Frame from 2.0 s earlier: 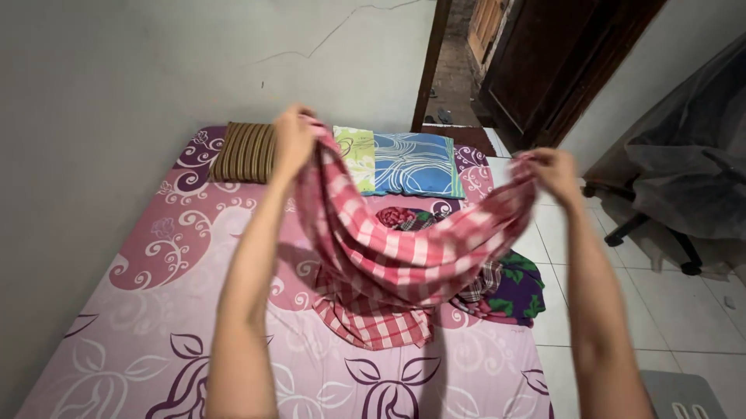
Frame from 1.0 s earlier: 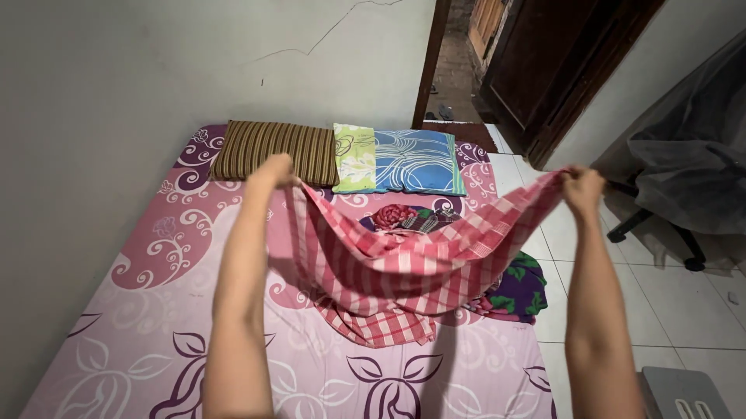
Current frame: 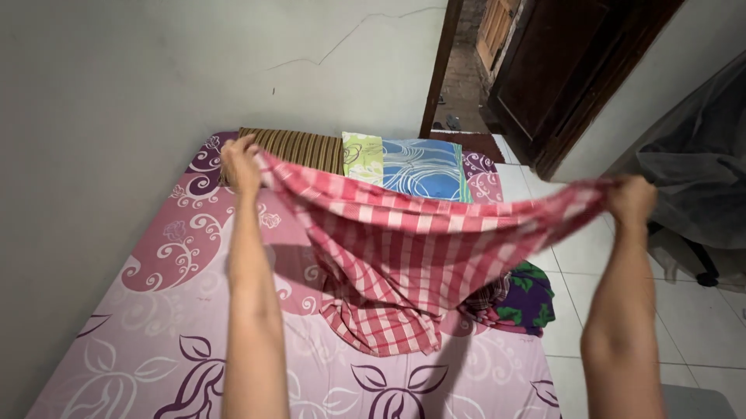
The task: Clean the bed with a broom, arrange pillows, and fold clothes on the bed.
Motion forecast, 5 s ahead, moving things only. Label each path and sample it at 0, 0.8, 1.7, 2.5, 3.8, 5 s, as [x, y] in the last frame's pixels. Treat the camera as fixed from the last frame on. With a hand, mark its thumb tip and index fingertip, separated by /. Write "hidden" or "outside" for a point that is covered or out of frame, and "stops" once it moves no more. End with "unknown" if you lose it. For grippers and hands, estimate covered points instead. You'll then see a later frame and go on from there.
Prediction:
pink and white checkered cloth: [408, 250] [394, 252] [420, 225] [408, 238] [423, 237] [452, 240]
left hand: [262, 149]/[263, 142] [405, 146]/[404, 142] [382, 166]/[383, 166] [377, 156]/[378, 157] [402, 180]/[397, 170] [421, 204]/[421, 201]
right hand: [609, 183]/[606, 173] [433, 178]/[436, 159] [498, 123]/[485, 118] [484, 161]/[484, 157] [505, 151]/[500, 150] [560, 80]/[553, 88]

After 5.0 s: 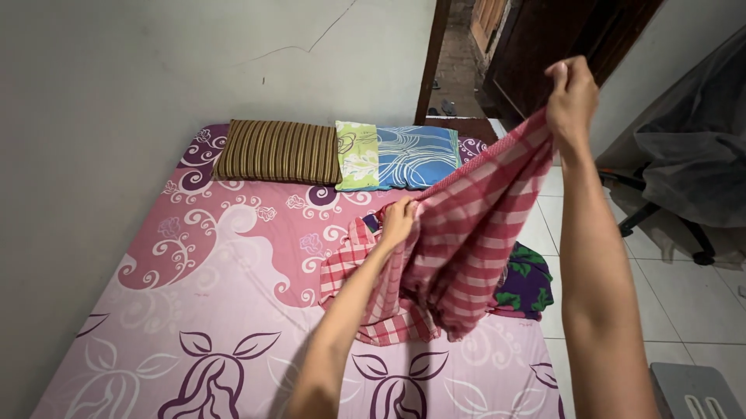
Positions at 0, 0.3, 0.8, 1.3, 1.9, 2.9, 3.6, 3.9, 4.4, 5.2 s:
pink and white checkered cloth: [449, 239] [431, 260] [439, 221] [453, 203] [436, 243] [443, 212] [439, 211] [436, 214] [445, 221] [425, 210]
left hand: [414, 201]/[414, 197] [423, 174]/[424, 174] [428, 208]/[415, 197] [391, 174]/[386, 172] [417, 161]/[421, 147] [415, 232]/[419, 235] [363, 189]/[369, 189] [361, 185]/[374, 184] [395, 227]/[393, 230] [315, 127]/[306, 109]
right hand: [558, 63]/[550, 72] [446, 172]/[445, 154] [462, 101]/[462, 97] [525, 63]/[525, 59] [443, 170]/[446, 138] [507, 105]/[495, 89] [502, 112]/[488, 98] [511, 119]/[498, 104] [513, 120]/[501, 107] [528, 142]/[517, 130]

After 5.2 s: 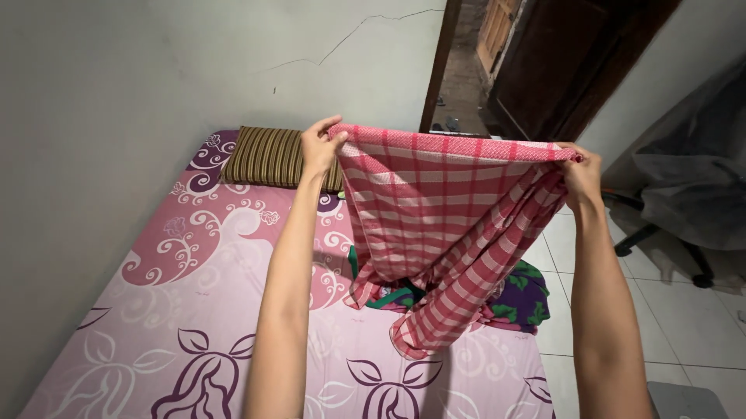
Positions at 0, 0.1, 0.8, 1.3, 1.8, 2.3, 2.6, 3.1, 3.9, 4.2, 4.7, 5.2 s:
pink and white checkered cloth: [449, 221] [448, 221] [415, 239] [424, 264] [427, 268] [431, 265] [430, 272] [446, 245] [431, 233] [448, 219] [426, 184] [425, 162]
left hand: [345, 132]/[338, 114] [348, 135]/[342, 118] [300, 100]/[305, 98] [443, 167]/[442, 158] [443, 181]/[441, 177] [446, 179]/[457, 146] [446, 180]/[428, 133] [430, 226]/[417, 208] [309, 141]/[309, 139] [293, 131]/[298, 114] [295, 50]/[299, 34] [268, 68]/[268, 69]
right hand: [559, 160]/[549, 146] [560, 159]/[550, 145] [515, 200]/[507, 164] [460, 184]/[462, 174] [463, 187]/[453, 180] [459, 183]/[458, 168] [454, 187]/[452, 177] [493, 135]/[494, 134] [594, 156]/[600, 150] [652, 139]/[646, 139] [626, 83]/[621, 85] [621, 102]/[610, 106]

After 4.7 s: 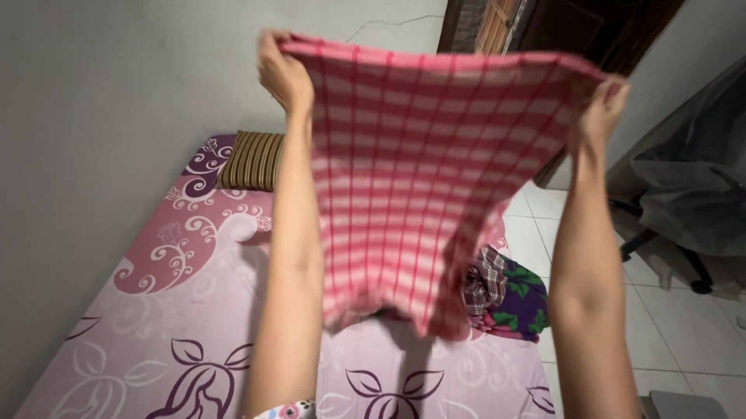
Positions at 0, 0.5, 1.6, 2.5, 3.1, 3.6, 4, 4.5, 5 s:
pink and white checkered cloth: [414, 180] [412, 158] [299, 125] [320, 263] [319, 274] [320, 266] [320, 262] [316, 259] [312, 220]
left hand: [280, 51]/[283, 35] [253, 69]/[254, 71] [119, 76]/[121, 74] [239, 371]/[241, 374] [227, 309]/[236, 308] [227, 290]/[233, 287] [293, 308]/[281, 291] [292, 335]/[293, 315] [223, 237]/[221, 230]
right hand: [608, 75]/[603, 77] [603, 94]/[592, 98] [478, 73]/[465, 79] [450, 273]/[448, 278] [412, 243]/[411, 248] [402, 224]/[399, 228] [368, 280]/[372, 254] [391, 284]/[380, 272] [391, 192]/[388, 182]

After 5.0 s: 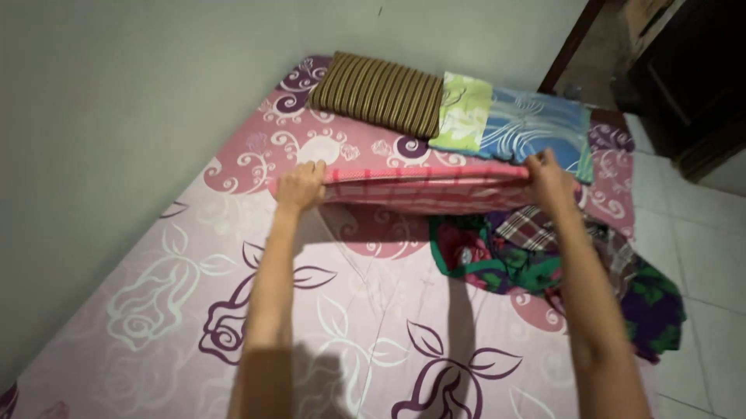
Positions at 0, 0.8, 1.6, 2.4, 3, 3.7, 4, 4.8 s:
pink and white checkered cloth: [420, 189] [414, 174] [395, 225] [402, 245] [405, 240] [375, 234] [366, 231] [346, 234]
left hand: [318, 180]/[318, 172] [296, 87]/[297, 79] [308, 260]/[308, 260] [324, 221]/[318, 196] [374, 255]/[349, 239] [361, 239]/[363, 239] [385, 243]/[380, 229] [322, 228]/[336, 236]
right hand: [526, 180]/[527, 166] [547, 112]/[544, 93] [484, 265]/[480, 259] [473, 223]/[480, 203] [450, 255]/[469, 240] [394, 253]/[390, 242] [390, 260]/[390, 242] [347, 250]/[351, 231]

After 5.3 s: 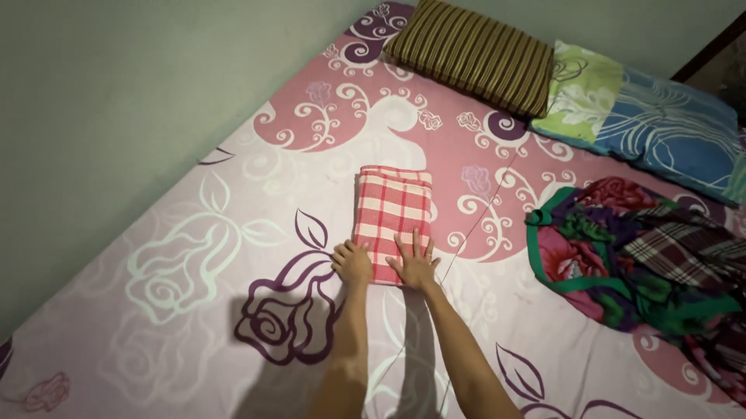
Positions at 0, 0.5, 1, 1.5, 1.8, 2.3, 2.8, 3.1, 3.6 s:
pink and white checkered cloth: [393, 221] [374, 232] [409, 178] [470, 92] [467, 90] [436, 48] [422, 94] [427, 106] [427, 106]
left hand: [367, 241]/[347, 239] [359, 236]/[350, 238] [396, 183]/[377, 188] [427, 108]/[415, 110] [428, 108]/[416, 118] [410, 81]/[401, 81] [410, 170]/[415, 154] [418, 178]/[415, 168] [547, 197]/[543, 169]
right hand: [387, 255]/[397, 229] [398, 250]/[406, 254] [429, 189]/[423, 192] [473, 126]/[468, 130] [474, 127]/[465, 132] [450, 110]/[459, 110] [414, 182]/[420, 162] [439, 194]/[446, 178] [575, 227]/[613, 215]

